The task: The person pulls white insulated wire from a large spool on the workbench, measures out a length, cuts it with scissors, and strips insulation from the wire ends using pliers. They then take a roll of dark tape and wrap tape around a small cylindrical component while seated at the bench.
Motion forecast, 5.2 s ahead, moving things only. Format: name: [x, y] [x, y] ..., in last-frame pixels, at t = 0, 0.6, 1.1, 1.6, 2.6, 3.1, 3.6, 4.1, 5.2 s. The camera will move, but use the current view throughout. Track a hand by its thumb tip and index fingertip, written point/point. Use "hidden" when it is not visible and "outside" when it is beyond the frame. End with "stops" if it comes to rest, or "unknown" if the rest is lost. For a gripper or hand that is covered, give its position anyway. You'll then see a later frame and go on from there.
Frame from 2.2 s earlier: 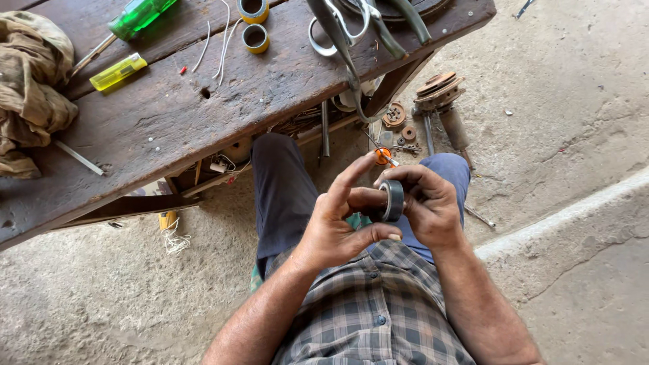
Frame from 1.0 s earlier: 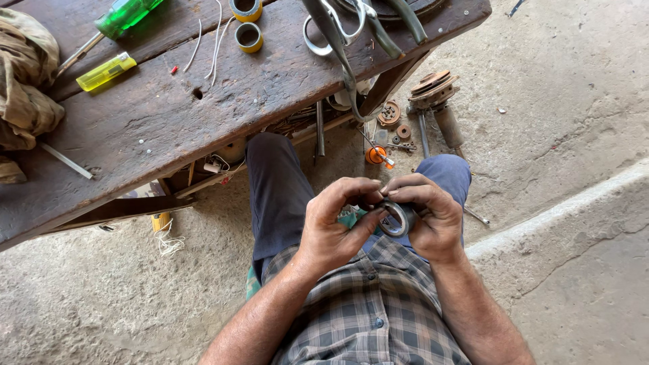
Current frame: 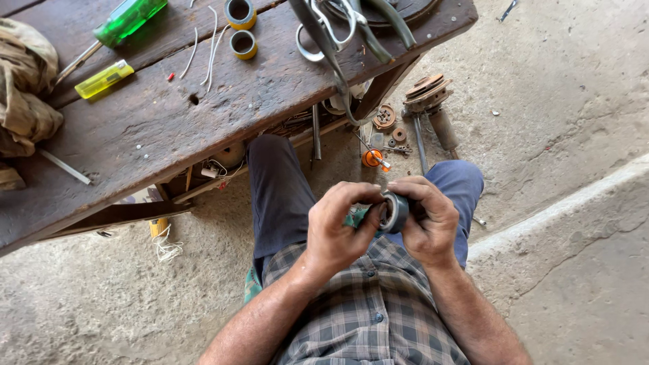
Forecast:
roll of dark tape: [393, 213] [399, 207] [393, 224] [400, 214] [412, 184] [394, 201] [388, 201] stops
left hand: [381, 208]/[374, 191] [400, 233]/[396, 219] [386, 226]/[388, 206] [391, 224]/[385, 214] [371, 209]/[365, 189] [387, 218]/[388, 211] [383, 222]/[384, 215] stops
right hand: [397, 205]/[395, 189] [406, 201]/[409, 188] [388, 213]/[381, 198] [395, 208]/[385, 194] [416, 180]/[407, 169] [401, 192]/[403, 175] [396, 193]/[397, 180] [392, 193]/[399, 181] [396, 194]/[398, 187]

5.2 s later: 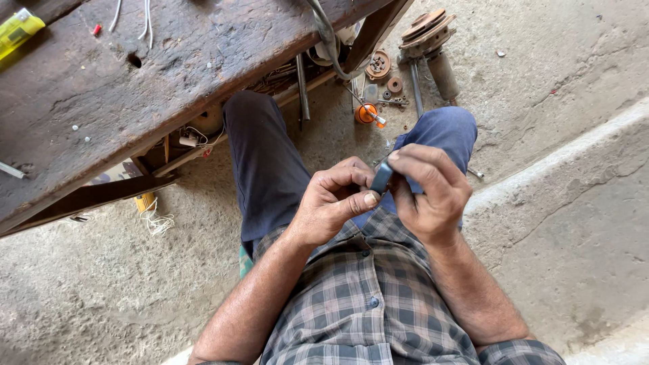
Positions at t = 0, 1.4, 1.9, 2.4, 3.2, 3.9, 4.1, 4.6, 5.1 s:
left hand: [375, 201]/[378, 191] [375, 199]/[378, 185] [370, 203]/[374, 191] [375, 212]/[377, 194] [389, 208]/[377, 194] [386, 212]/[373, 197] [387, 211]/[372, 200] [385, 204]/[377, 193] [387, 205]/[379, 196]
right hand: [395, 166]/[398, 160] [391, 164]/[397, 156] [390, 169]/[397, 162] [386, 172]/[399, 162] [393, 171]/[402, 163] [384, 176]/[392, 164] stops

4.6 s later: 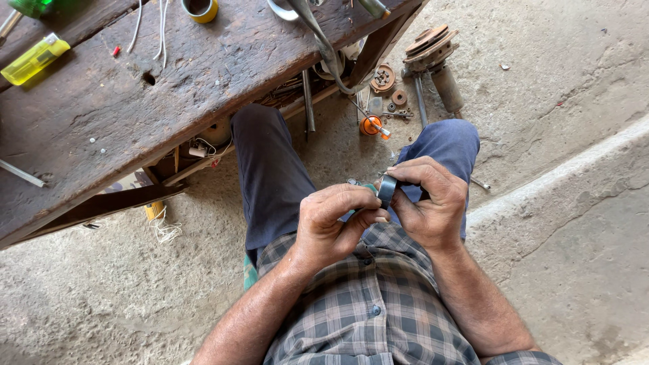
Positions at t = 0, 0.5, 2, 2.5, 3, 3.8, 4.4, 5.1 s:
roll of dark tape: [385, 192] [385, 192] hidden hidden hidden [415, 103] [451, 89] [501, 94]

